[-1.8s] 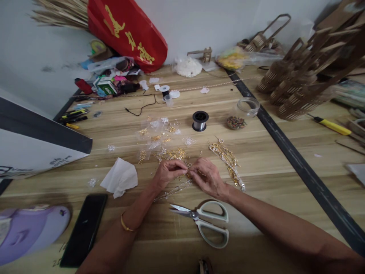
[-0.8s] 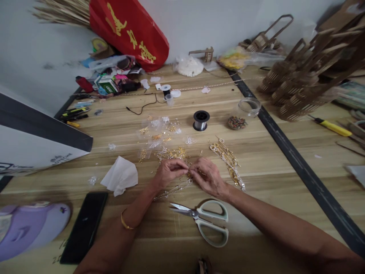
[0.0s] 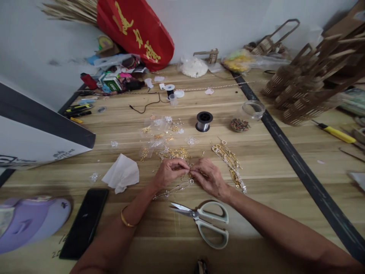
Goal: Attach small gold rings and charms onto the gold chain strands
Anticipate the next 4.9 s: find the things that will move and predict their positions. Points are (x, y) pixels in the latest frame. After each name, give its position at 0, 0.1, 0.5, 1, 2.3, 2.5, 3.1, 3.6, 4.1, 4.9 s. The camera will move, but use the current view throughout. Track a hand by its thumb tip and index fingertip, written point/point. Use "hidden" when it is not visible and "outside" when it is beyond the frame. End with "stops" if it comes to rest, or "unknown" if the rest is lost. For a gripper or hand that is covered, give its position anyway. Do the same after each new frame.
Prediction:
thin beading strand with gold beads and ring charm: (190, 170) (190, 170) (189, 170) (189, 171) (188, 170) (188, 170) (189, 169) (187, 164) (184, 162) (190, 166)
left hand: (190, 172)/(189, 171) (190, 172)/(189, 171) (190, 172)/(189, 171) (189, 174)/(189, 173) (188, 173)/(188, 171) (189, 174)/(188, 171) (189, 172)/(188, 169) (187, 168)/(185, 163) (182, 165)/(180, 160) (187, 169)/(187, 163)
right hand: (193, 173)/(191, 173) (192, 174)/(191, 173) (192, 174)/(192, 174) (191, 174)/(190, 175) (192, 173)/(189, 173) (192, 173)/(189, 174) (191, 176)/(189, 170) (207, 161)/(205, 161) (230, 148)/(224, 149) (193, 172)/(193, 175)

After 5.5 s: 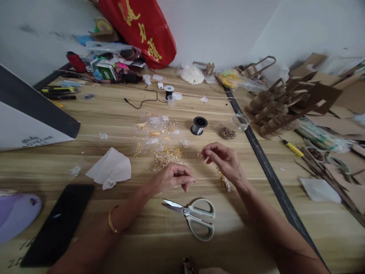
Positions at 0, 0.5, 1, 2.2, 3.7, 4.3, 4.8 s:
thin beading strand with gold beads and ring charm: (194, 180) (199, 207) (195, 192) (192, 159) (183, 175) (182, 174) (183, 171)
left hand: (196, 181)/(194, 185) (199, 210)/(198, 214) (195, 195)/(193, 198) (194, 161)/(194, 164) (189, 167)/(189, 170) stops
right hand: (207, 152)/(204, 153) (203, 152)/(200, 153) (199, 154)/(201, 155) (204, 148)/(204, 150) (208, 145)/(205, 140) (193, 167)/(187, 165) (193, 165)/(192, 166)

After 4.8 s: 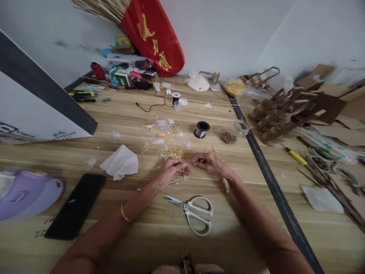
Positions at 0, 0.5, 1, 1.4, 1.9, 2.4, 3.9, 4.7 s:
left hand: (189, 164)/(189, 168) (189, 167)/(190, 170) (189, 166)/(189, 169) (188, 165)/(188, 166) (189, 166)/(188, 169) (189, 167)/(187, 169) (188, 172)/(189, 174) (189, 166)/(190, 166)
right hand: (194, 164)/(193, 165) (193, 163)/(193, 168) (191, 164)/(193, 168) (194, 161)/(194, 165) (193, 162)/(193, 165) (193, 160)/(194, 165) (188, 172)/(190, 172) (191, 165)/(193, 167)

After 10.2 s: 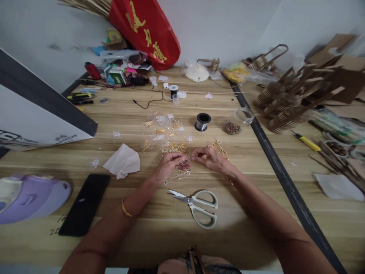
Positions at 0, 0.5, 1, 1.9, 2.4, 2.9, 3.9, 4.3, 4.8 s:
thin beading strand with gold beads and ring charm: (185, 161) (186, 163) (186, 167) (190, 170) (193, 174) (192, 172) (203, 181) (190, 172) (187, 173)
left hand: (187, 158)/(188, 160) (188, 161)/(188, 162) (190, 164)/(189, 165) (193, 168)/(191, 168) (197, 172)/(196, 173) (196, 170)/(195, 171) (206, 184)/(204, 185) (194, 170)/(192, 172) (192, 170)/(189, 171)
right hand: (193, 159)/(193, 162) (191, 160)/(190, 162) (191, 160)/(190, 163) (191, 162)/(191, 164) (192, 166)/(192, 168) (196, 164)/(198, 168) (203, 162)/(207, 165) (204, 153)/(208, 156) (204, 152)/(208, 154)

